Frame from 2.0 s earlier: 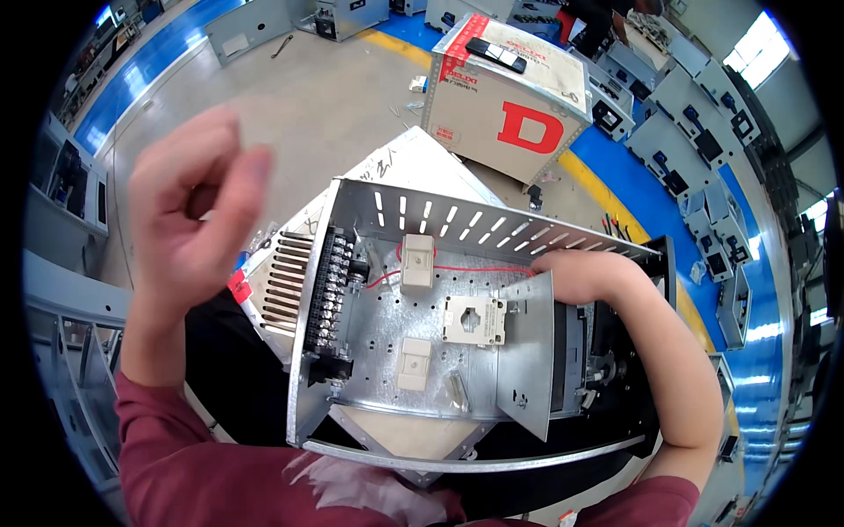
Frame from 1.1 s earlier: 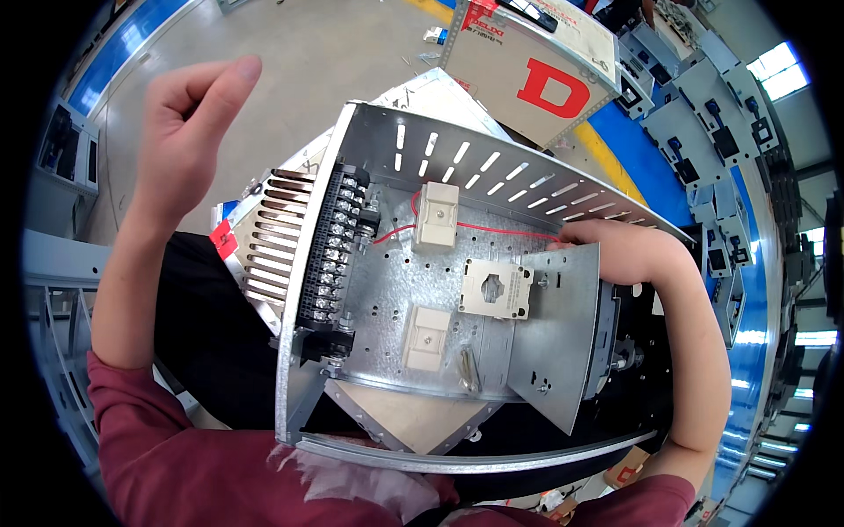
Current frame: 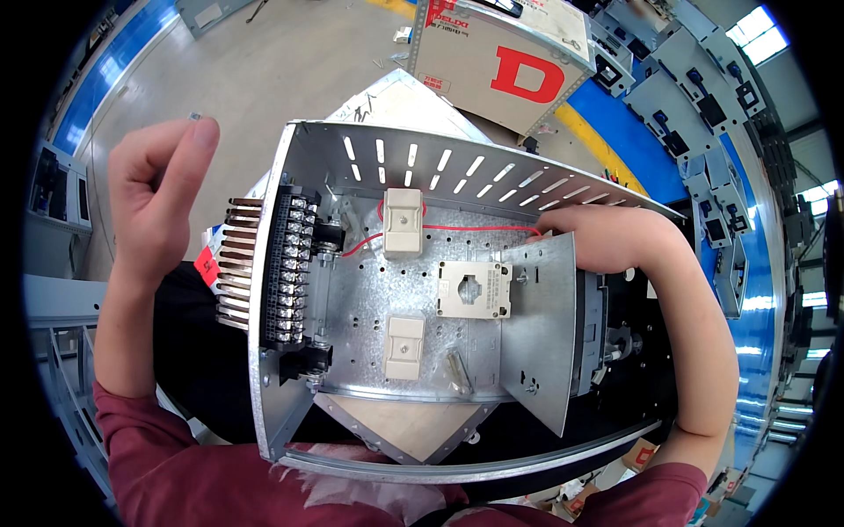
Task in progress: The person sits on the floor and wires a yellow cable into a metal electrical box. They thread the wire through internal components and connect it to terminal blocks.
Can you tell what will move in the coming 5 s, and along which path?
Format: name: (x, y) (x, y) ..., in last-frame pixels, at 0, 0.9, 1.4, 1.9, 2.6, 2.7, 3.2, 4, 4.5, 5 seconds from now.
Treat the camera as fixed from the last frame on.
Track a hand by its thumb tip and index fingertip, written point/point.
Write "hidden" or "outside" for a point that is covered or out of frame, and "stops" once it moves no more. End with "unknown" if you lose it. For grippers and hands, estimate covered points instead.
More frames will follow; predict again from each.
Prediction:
beige current transformer block: (475, 290) (475, 290) (475, 283) (459, 269) (454, 263) (452, 264) (446, 276) (435, 295) (451, 261) (451, 261)
left hand: (203, 132)/(168, 181) (236, 131)/(203, 186) (247, 147)/(217, 205) (236, 162)/(185, 225) (225, 162)/(187, 211) (225, 163)/(187, 209) (196, 191)/(171, 231) (230, 260)/(188, 302) (221, 329)/(173, 338) (276, 424)/(294, 402)
right hand: (532, 250)/(542, 237) (554, 220)/(572, 234) (511, 320)/(511, 271) (487, 310)/(491, 240) (478, 294)/(483, 242) (470, 289)/(468, 238) (444, 267)/(451, 242) (429, 346)/(432, 279) (434, 280)/(447, 254) (776, 357)/(762, 341)

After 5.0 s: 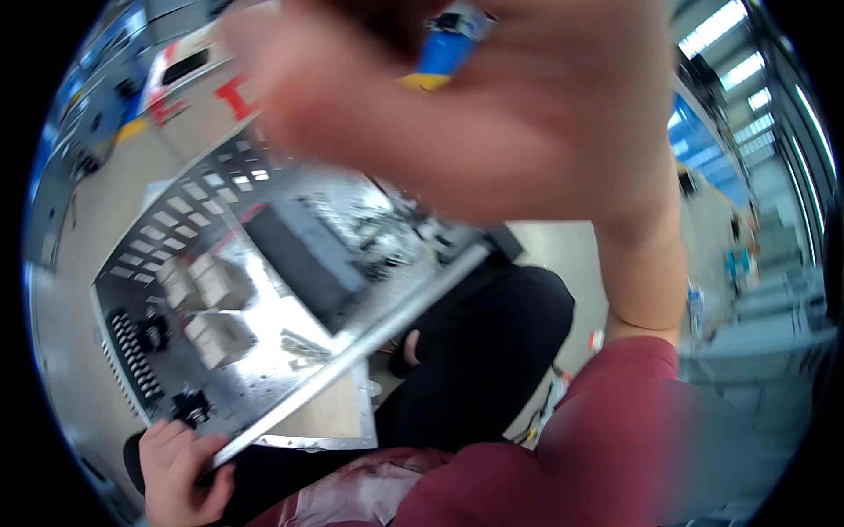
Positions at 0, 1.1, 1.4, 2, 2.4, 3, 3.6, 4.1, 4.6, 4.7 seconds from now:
yellow wire: hidden (376, 304) (379, 312) (413, 348) (530, 431) (306, 215) (218, 247) (146, 296) (112, 339) (111, 332)
left hand: (224, 473)/(213, 446) (221, 426)/(202, 419) (231, 435)/(207, 428) (251, 456)/(217, 451) (255, 442)/(242, 438) (191, 447)/(106, 414) (172, 322)/(169, 303) (132, 325)/(112, 325) (146, 309)/(119, 294) (141, 304)/(116, 291)
right hand: (315, 60)/(384, 63) (381, 384)/(378, 375) (385, 347)/(389, 343) (420, 360)/(421, 352) (553, 388)/(556, 383) (589, 311)/(594, 302) (318, 105)/(318, 112) (182, 203)/(190, 205) (155, 257)/(164, 263) (155, 257)/(163, 267)

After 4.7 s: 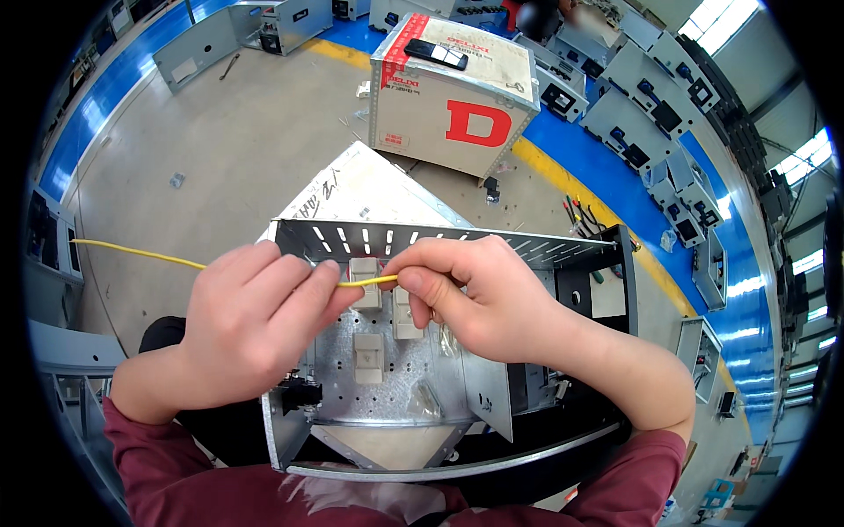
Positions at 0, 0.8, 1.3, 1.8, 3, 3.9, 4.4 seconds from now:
yellow wire: (264, 278) (312, 270) (320, 271) (314, 283) (306, 258) (292, 286) (296, 271)
left hand: (339, 296)/(325, 271) (327, 285)/(351, 239) (328, 291)/(351, 244) (316, 307)/(348, 265) (337, 269)/(339, 233) (377, 321)/(405, 282) (359, 283)/(376, 251)
right hand: (400, 279)/(390, 284) (418, 233)/(407, 237) (435, 226)/(425, 230) (440, 237)/(431, 239) (436, 239)/(417, 252) (405, 311)/(398, 322) (422, 281)/(402, 292)

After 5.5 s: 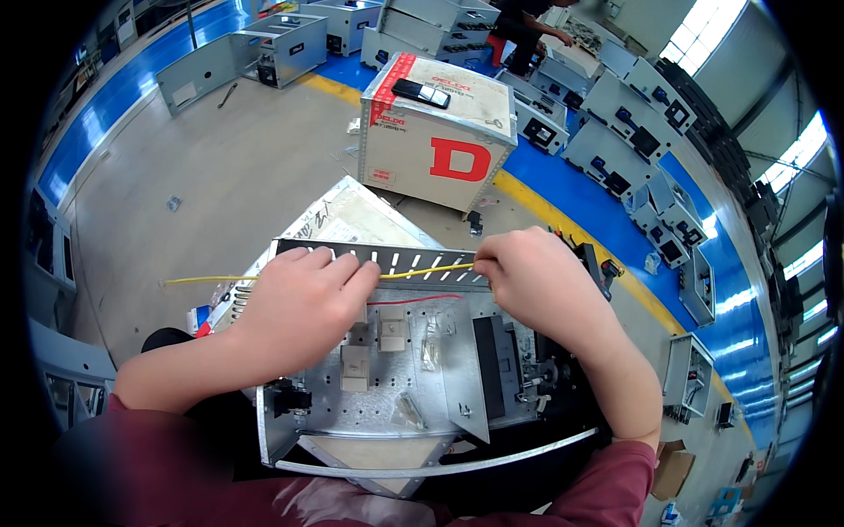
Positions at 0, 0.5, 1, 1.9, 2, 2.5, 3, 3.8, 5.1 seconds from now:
yellow wire: (336, 277) (353, 284) (348, 290) (372, 310) (371, 310) (359, 310) (352, 302) (332, 322) (338, 311)
left hand: (344, 301)/(356, 276) (337, 306)/(355, 282) (315, 307)/(339, 273) (318, 312)/(342, 287) (317, 311)/(341, 288) (316, 335)/(332, 292) (324, 325)/(336, 294) (337, 335)/(353, 311) (369, 333)/(378, 319)
right hand: (484, 269)/(486, 271) (471, 301)/(479, 308) (474, 301)/(473, 318) (488, 325)/(479, 316) (491, 326)/(478, 314) (487, 321)/(490, 326) (465, 298)/(480, 323) (457, 297)/(472, 315) (451, 295)/(469, 310)

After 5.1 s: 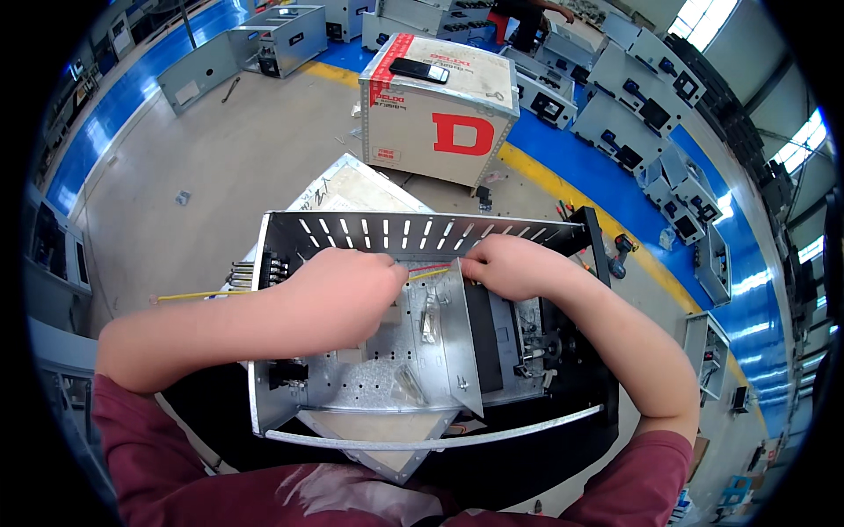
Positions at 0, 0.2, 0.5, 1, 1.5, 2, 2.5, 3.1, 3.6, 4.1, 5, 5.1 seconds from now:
yellow wire: (336, 285) (404, 276) (328, 320) (402, 259) (334, 207) (324, 236) (331, 251) (338, 252) (340, 252) (329, 248) (367, 244) (365, 247)
left hand: (365, 305)/(376, 291) (381, 293)/(379, 292) (392, 304)/(390, 306) (377, 276)/(377, 280) (354, 226)/(372, 219) (311, 253)/(329, 223) (315, 272)/(331, 240) (307, 271)/(329, 236) (309, 269)/(329, 238) (310, 272)/(337, 241) (367, 265)/(377, 251) (367, 267)/(373, 256)
right hand: (451, 265)/(471, 282) (447, 264)/(469, 280) (443, 265)/(465, 281) (454, 256)/(456, 270) (481, 220)/(460, 234) (485, 309)/(446, 295) (497, 300)/(485, 294) (479, 302)/(464, 263) (481, 307)/(466, 271) (477, 283)/(459, 240) (480, 259)/(492, 265) (478, 262)/(491, 269)

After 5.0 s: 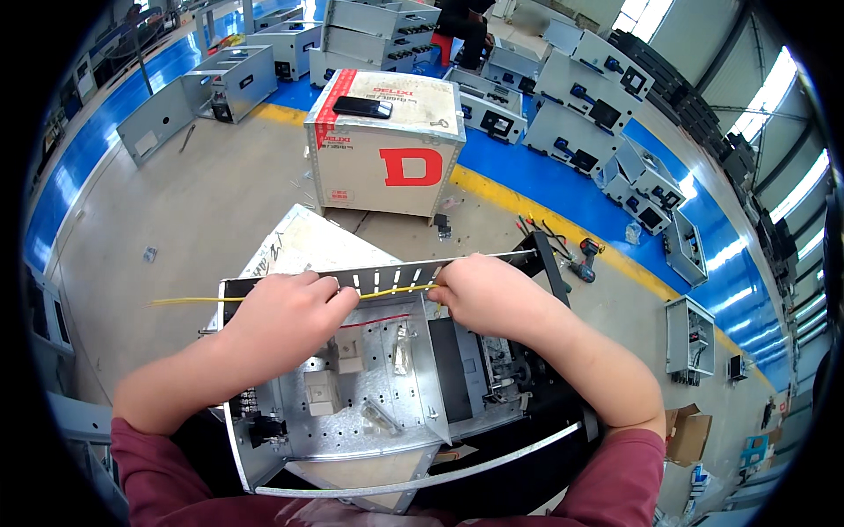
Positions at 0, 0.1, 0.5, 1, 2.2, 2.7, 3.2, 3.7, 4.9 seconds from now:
yellow wire: (323, 298) (321, 300) (311, 303) (311, 305) (312, 304) (301, 278) (305, 281) (312, 285) (343, 326)
left hand: (325, 318)/(332, 305) (326, 320)/(329, 310) (328, 320)/(328, 314) (328, 319)/(331, 313) (331, 319)/(335, 309) (327, 304)/(335, 286) (323, 304)/(338, 278) (328, 305)/(353, 265) (400, 273)/(410, 245)
right hand: (437, 297)/(450, 301) (435, 300)/(450, 304) (431, 296)/(444, 305) (433, 297)/(444, 304) (442, 296)/(451, 294) (438, 263)/(440, 251) (439, 258)/(443, 246) (446, 248)/(445, 241) (437, 214)/(436, 214)

